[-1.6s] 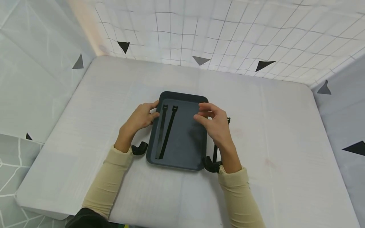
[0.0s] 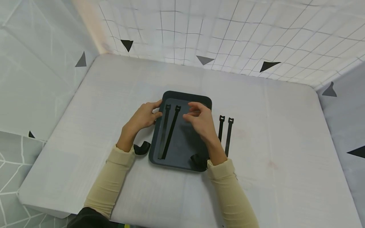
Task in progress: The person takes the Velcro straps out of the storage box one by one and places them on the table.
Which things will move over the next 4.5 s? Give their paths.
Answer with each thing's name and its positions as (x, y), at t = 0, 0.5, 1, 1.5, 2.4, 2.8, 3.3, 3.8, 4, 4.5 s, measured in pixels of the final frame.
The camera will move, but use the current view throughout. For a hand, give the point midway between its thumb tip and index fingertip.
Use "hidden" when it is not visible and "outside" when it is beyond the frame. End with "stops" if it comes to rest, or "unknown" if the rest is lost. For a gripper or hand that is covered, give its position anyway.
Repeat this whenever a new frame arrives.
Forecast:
black Velcro strap: (171, 132) (171, 132) (171, 132) (171, 132) (170, 133) (171, 132) (172, 132) (175, 132) (176, 132) (184, 133)
right hand: (189, 110) (186, 109) (182, 109) (181, 109) (178, 111) (177, 108) (180, 107) (184, 106) (184, 106) (192, 106)

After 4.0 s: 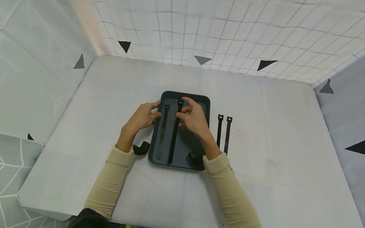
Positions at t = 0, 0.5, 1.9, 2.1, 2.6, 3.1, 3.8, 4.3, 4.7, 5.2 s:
black Velcro strap: (175, 132) (182, 133) (204, 141) (206, 141) (210, 138) (219, 139) (230, 143) (237, 145) stops
right hand: (183, 105) (190, 105) (211, 112) (213, 112) (219, 112) (227, 112) (237, 117) (243, 120) (244, 122) (244, 127)

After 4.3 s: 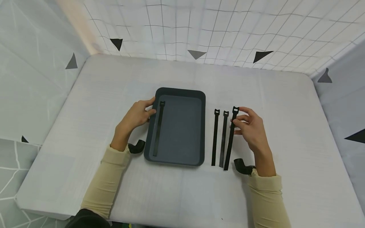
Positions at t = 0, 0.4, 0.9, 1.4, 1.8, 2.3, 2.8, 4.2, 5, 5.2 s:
right hand: (239, 113) (240, 116) (241, 121) (240, 122) (241, 120) (243, 116) (241, 110) (210, 113) (202, 112) (201, 111)

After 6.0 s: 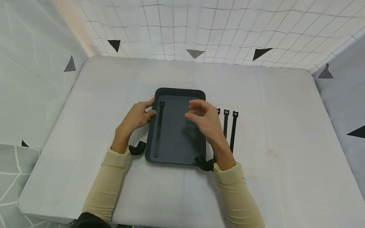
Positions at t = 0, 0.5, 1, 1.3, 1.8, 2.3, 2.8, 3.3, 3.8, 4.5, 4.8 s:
dark grey Velcro strap: (159, 129) (159, 129) (159, 129) (159, 129) (159, 129) (159, 129) (159, 130) (158, 129) (159, 127) (165, 128) (168, 128)
right hand: (191, 109) (184, 108) (176, 108) (172, 106) (166, 106) (165, 106) (163, 108) (162, 108) (166, 101) (172, 102) (176, 101)

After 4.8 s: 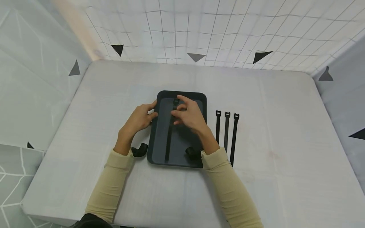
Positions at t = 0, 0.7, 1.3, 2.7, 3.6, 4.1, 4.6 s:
dark grey Velcro strap: (170, 130) (179, 130) (190, 131) (220, 140) (240, 145) stops
right hand: (178, 104) (187, 103) (198, 102) (227, 110) (249, 118) (249, 123) (249, 123)

